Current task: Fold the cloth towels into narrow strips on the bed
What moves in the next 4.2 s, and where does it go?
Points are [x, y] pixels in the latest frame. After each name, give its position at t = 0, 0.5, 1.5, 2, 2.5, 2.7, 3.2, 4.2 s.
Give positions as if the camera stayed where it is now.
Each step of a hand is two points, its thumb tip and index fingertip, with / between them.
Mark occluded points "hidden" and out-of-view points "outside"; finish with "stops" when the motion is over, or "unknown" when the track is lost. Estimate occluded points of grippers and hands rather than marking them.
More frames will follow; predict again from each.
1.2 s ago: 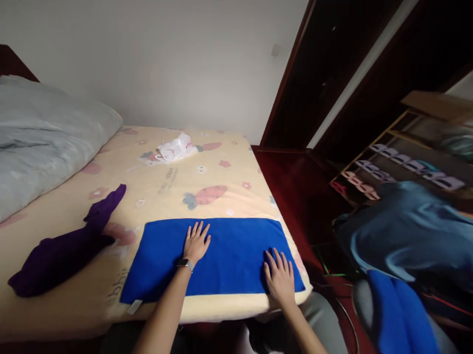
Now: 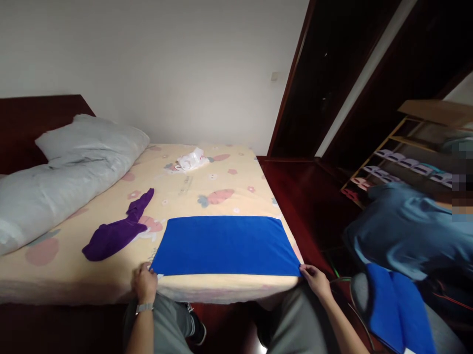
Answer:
blue towel: [224, 246] [221, 245] [200, 249] [190, 255] [186, 235] [207, 219] [249, 276] [263, 279]
left hand: [150, 270]/[151, 264] [260, 268]/[262, 261] [171, 265]/[172, 266] [154, 273]/[157, 276] [148, 246]/[148, 250] [152, 238]/[149, 242] [182, 232]/[172, 238] [192, 254]/[193, 257]
right hand: [302, 267]/[301, 268] [292, 236]/[290, 236] [196, 212]/[193, 212] [172, 223]/[169, 225] [210, 196]/[208, 196] [250, 194]/[245, 190] [311, 223]/[303, 214] [332, 269]/[328, 258]

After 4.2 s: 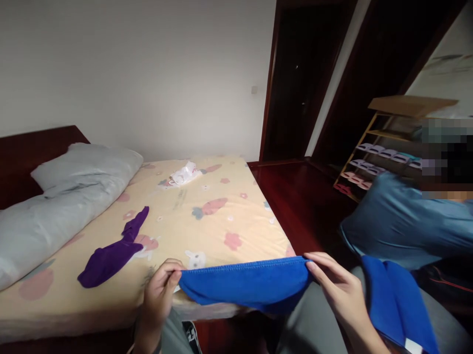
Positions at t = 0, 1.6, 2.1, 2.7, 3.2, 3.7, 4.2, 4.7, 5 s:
blue towel: [248, 283] [235, 254] [233, 251] [234, 252] [234, 252] [233, 247] stops
left hand: [179, 266]/[181, 269] [207, 285]/[206, 284] [221, 290]/[225, 278] [211, 290]/[219, 284] [208, 283]/[212, 280] [208, 274]/[207, 273] [205, 276]/[206, 268] [209, 275]/[205, 269] [209, 274]/[208, 277]
right hand: [307, 264]/[304, 255] [271, 277]/[275, 277] [253, 285]/[249, 275] [264, 286]/[259, 276] [269, 278]/[263, 274] [267, 263]/[264, 266] [264, 266]/[263, 264] [266, 261]/[263, 260] [263, 263]/[263, 264]

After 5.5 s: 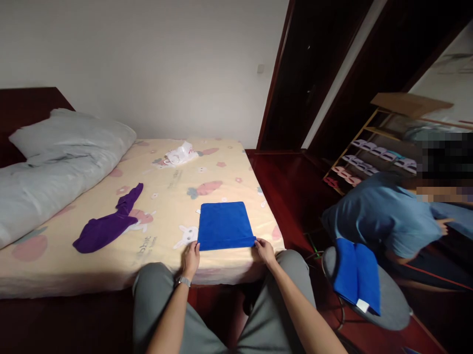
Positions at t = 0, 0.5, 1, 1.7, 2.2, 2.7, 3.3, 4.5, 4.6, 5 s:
left hand: [198, 244]/[199, 242] [198, 247]/[197, 249] [198, 246]/[197, 248] [199, 247]/[197, 254] [196, 245]/[195, 247] [205, 250]/[206, 245] [210, 264]/[210, 248] [197, 259]/[204, 254] [197, 262]/[205, 257] [198, 250]/[198, 245]
right hand: [256, 240]/[252, 241] [254, 242]/[254, 243] [254, 243]/[254, 243] [252, 243]/[253, 253] [254, 241]/[257, 246] [253, 244]/[252, 241] [244, 258]/[242, 243] [258, 254]/[250, 248] [258, 256]/[250, 250] [256, 245]/[253, 240]

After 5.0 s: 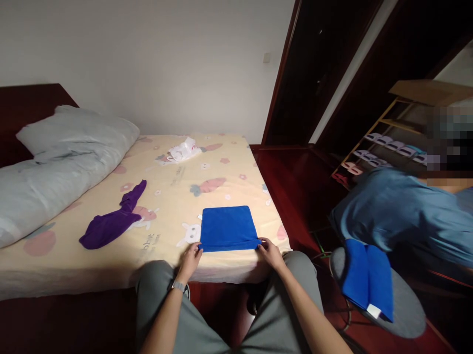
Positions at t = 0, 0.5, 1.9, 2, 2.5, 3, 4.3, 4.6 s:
left hand: [201, 249]/[201, 244] [202, 247]/[200, 241] [218, 259]/[218, 243] [215, 259]/[215, 243] [200, 255]/[210, 246] [200, 252]/[208, 245] [201, 242]/[197, 237] [202, 240]/[200, 239]
right hand: [260, 244]/[257, 239] [259, 241]/[258, 239] [229, 262]/[228, 245] [238, 259]/[236, 243] [258, 251]/[251, 241] [260, 246]/[253, 240] [256, 236]/[254, 237] [255, 236]/[257, 243]

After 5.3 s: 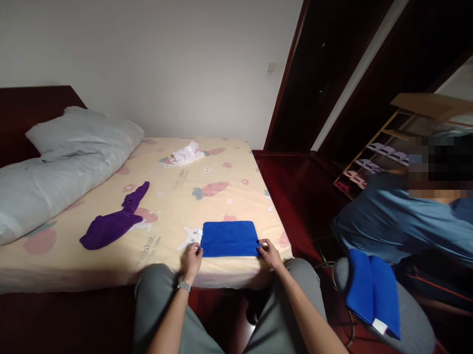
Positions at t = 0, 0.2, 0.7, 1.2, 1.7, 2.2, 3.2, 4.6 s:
blue towel: [230, 239] [230, 240] [230, 237] [230, 239] [229, 234] [230, 232] [230, 236] [229, 226]
left hand: [202, 249]/[201, 247] [201, 251]/[203, 246] [222, 264]/[227, 251] [201, 257]/[211, 247] [202, 245]/[201, 242] [207, 235]/[205, 240] [212, 249]/[218, 237] [226, 232]/[228, 220]
right hand: [259, 247]/[260, 245] [259, 248]/[258, 244] [242, 261]/[236, 248] [259, 255]/[249, 244] [258, 242]/[256, 240] [257, 234]/[257, 241] [252, 246]/[249, 238] [239, 233]/[234, 219]

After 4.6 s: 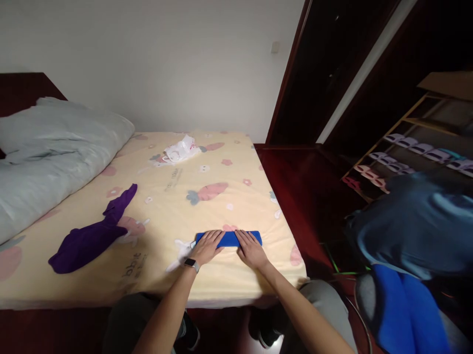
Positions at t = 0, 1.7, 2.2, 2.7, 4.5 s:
blue towel: [228, 239] [253, 208] stops
purple towel: [92, 238] [92, 238] [95, 234] [207, 283] [237, 305]
left hand: [225, 247]/[228, 231] [171, 234]/[174, 226] [116, 244]/[119, 245] [255, 347]/[259, 344] [154, 280]/[151, 270]

